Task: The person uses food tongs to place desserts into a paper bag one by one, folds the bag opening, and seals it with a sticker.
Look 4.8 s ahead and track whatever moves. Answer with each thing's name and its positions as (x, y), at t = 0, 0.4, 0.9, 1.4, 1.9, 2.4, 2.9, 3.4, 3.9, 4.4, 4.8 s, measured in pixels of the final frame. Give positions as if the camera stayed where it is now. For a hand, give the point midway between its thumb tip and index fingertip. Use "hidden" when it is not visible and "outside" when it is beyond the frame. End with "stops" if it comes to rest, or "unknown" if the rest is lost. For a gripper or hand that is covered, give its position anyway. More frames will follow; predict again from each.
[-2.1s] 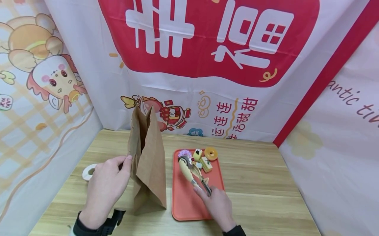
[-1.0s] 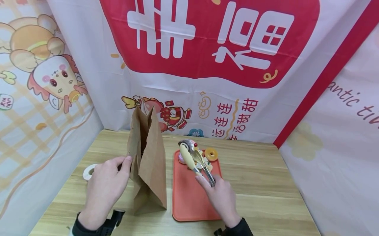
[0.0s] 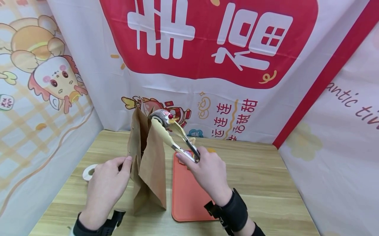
cream-tipped metal tongs: (179, 142) (173, 138) (165, 136) (162, 137) (161, 138) (201, 147) (212, 178) (209, 177) (208, 177) (205, 182) (205, 181)
chocolate cake with cherry: (162, 117) (152, 113) (143, 113) (141, 116) hidden hidden hidden hidden hidden hidden hidden
left hand: (130, 156) (130, 158) (130, 158) (131, 159) (129, 159) (122, 163) (129, 158) (128, 162) stops
right hand: (184, 158) (177, 154) (170, 150) (168, 151) (167, 152) (200, 161) (213, 189) (209, 189) (209, 189) (206, 193) (207, 192)

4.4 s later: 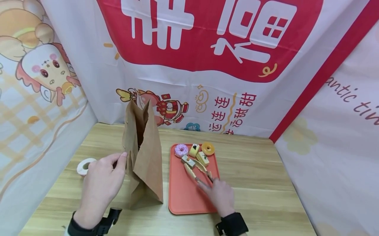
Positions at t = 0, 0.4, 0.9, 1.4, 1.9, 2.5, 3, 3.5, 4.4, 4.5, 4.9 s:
cream-tipped metal tongs: (202, 177) (202, 176) (203, 175) (203, 174) (203, 172) (202, 162) (195, 146) (181, 134) (156, 138) (158, 138) (160, 138)
green layered cake slice: (188, 161) (190, 160) (191, 157) (192, 155) (191, 151) (187, 139) (178, 122) (159, 105) (132, 112) (134, 112) hidden
left hand: (125, 156) (125, 157) (124, 159) (123, 161) (124, 160) (124, 160) (124, 154) (121, 151) (118, 156) stops
right hand: (203, 187) (204, 187) (204, 187) (204, 186) (204, 184) (201, 173) (196, 161) (184, 148) (162, 153) (163, 152) (166, 155)

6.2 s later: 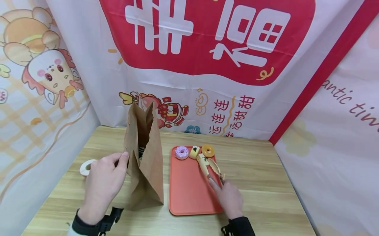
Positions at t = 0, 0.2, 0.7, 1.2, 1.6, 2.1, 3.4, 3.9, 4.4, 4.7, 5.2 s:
cream-tipped metal tongs: (214, 175) (214, 175) (212, 176) (213, 176) (211, 175) (212, 175) (213, 171) (212, 168) (210, 163) (208, 155) (189, 135)
yellow cake slice: (203, 160) (203, 160) (203, 160) (203, 159) (203, 159) (204, 158) (204, 151) (203, 146) (201, 140) (196, 130) (170, 107)
left hand: (126, 153) (125, 152) (126, 154) (125, 160) (123, 161) (125, 160) (125, 160) (125, 158) (124, 152) stops
right hand: (212, 186) (212, 184) (210, 185) (211, 184) (210, 184) (211, 184) (212, 181) (211, 178) (210, 175) (207, 166) (191, 150)

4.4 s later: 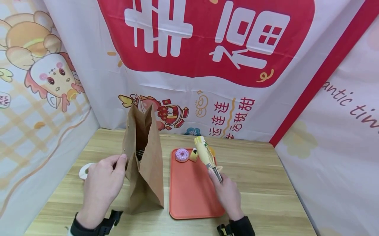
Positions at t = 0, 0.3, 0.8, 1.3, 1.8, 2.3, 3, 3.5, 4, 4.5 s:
cream-tipped metal tongs: (210, 165) (208, 158) (189, 138) (160, 142) (163, 142) (180, 137) (205, 163) (202, 167) stops
yellow cake slice: (201, 142) (196, 132) (170, 109) (138, 118) (142, 120) hidden hidden hidden hidden hidden
left hand: (124, 156) (124, 155) (126, 156) (127, 158) (126, 156) (125, 158) (123, 163) stops
right hand: (210, 177) (207, 169) (191, 152) (166, 154) (168, 155) (182, 152) (203, 174) stops

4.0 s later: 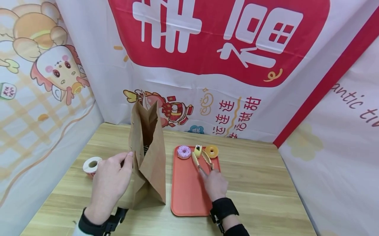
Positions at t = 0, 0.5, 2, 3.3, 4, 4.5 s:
cream-tipped metal tongs: (204, 165) (206, 165) (207, 164) (195, 140) (174, 133) (166, 132)
yellow roll cake with dark topping: (198, 151) (199, 149) (202, 145) (185, 111) (157, 106) (147, 110)
left hand: (127, 160) (128, 160) (127, 160) (130, 155) stops
right hand: (204, 175) (205, 175) (205, 175) (195, 154) (179, 149) (172, 148)

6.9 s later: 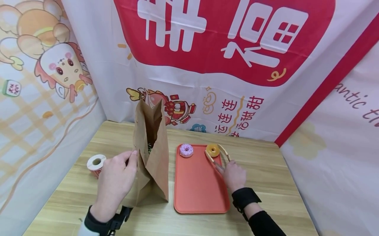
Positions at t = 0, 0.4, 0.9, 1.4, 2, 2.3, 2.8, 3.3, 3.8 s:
cream-tipped metal tongs: (221, 161) (221, 161) (220, 161) (214, 159) (209, 147) (204, 137) (180, 132) (172, 131) (173, 131)
orange glazed donut: (213, 150) (212, 150) (213, 146) hidden hidden hidden (157, 108) (151, 115) (152, 118)
right hand: (221, 168) (220, 168) (218, 171) (211, 170) (206, 159) (201, 150) (183, 145) (178, 145) (179, 145)

